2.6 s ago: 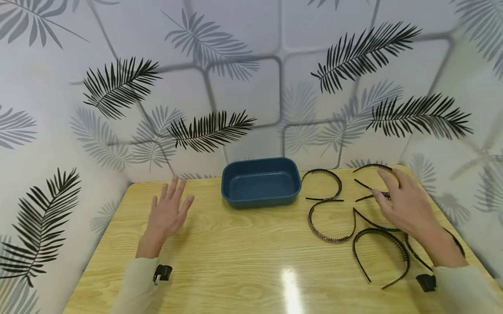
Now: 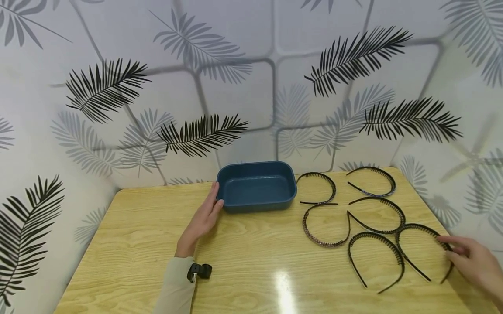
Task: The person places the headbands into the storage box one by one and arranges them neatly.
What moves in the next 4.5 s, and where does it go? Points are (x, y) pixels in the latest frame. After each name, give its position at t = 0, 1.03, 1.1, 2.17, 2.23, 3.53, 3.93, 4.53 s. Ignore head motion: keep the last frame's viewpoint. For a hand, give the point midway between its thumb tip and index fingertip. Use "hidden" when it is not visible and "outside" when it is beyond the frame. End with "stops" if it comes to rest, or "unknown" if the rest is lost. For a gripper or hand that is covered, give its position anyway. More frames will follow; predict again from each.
black toothed headband: (424, 250) (428, 250) (429, 249) (400, 225) (395, 224) (324, 199) (305, 191) (276, 180)
right hand: (428, 235) (436, 234) (437, 232) (411, 215) (406, 213) (339, 190) (318, 183) (292, 173)

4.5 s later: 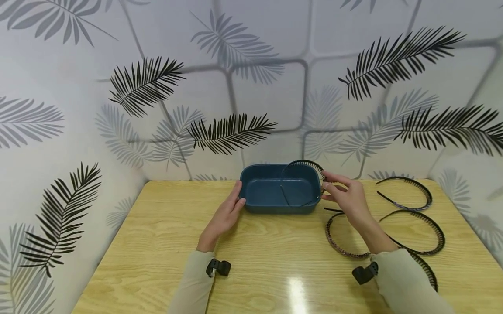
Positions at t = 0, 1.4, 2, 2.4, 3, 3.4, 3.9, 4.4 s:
black toothed headband: (302, 183) (268, 183) (264, 188) stops
right hand: (318, 177) (285, 175) (279, 180) (280, 182) (280, 182) (281, 179) (293, 177) (307, 180)

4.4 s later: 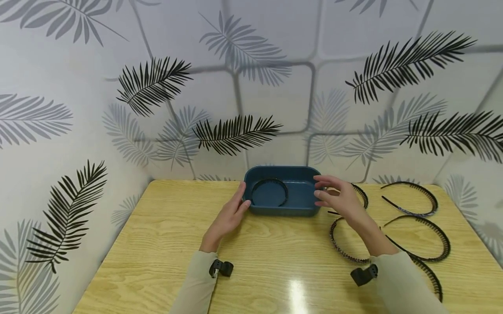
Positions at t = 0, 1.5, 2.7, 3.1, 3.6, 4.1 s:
right hand: (312, 182) (370, 206) (426, 208) (432, 216) unknown

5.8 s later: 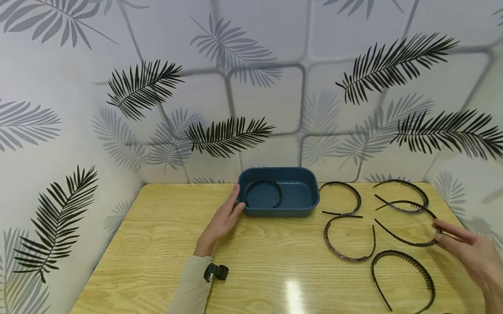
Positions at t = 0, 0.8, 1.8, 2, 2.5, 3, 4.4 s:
black toothed headband: (409, 223) (399, 214) (351, 207) (343, 204) (325, 195) (302, 185) (271, 185)
right hand: (416, 220) (406, 214) (364, 202) (357, 199) (340, 190) (319, 179) (286, 178)

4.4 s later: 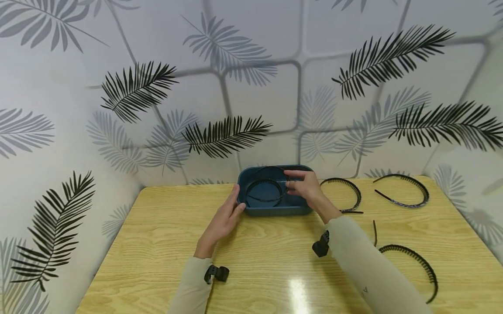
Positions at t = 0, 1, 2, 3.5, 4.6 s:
right hand: (285, 176) (279, 182) (278, 184) (301, 176) (358, 190)

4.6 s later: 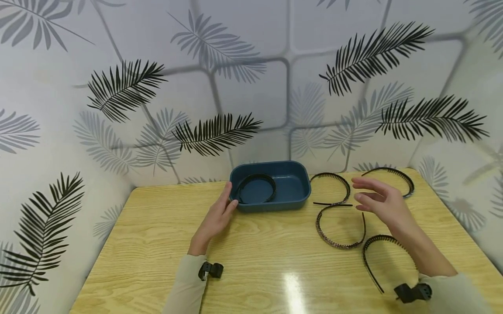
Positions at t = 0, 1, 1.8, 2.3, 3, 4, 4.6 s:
black toothed headband: (391, 263) (391, 263) (389, 265) (389, 266) (390, 260) (383, 243) (368, 229)
right hand: (346, 184) (380, 213) (390, 236) (390, 244) (394, 240) (389, 227) (377, 216)

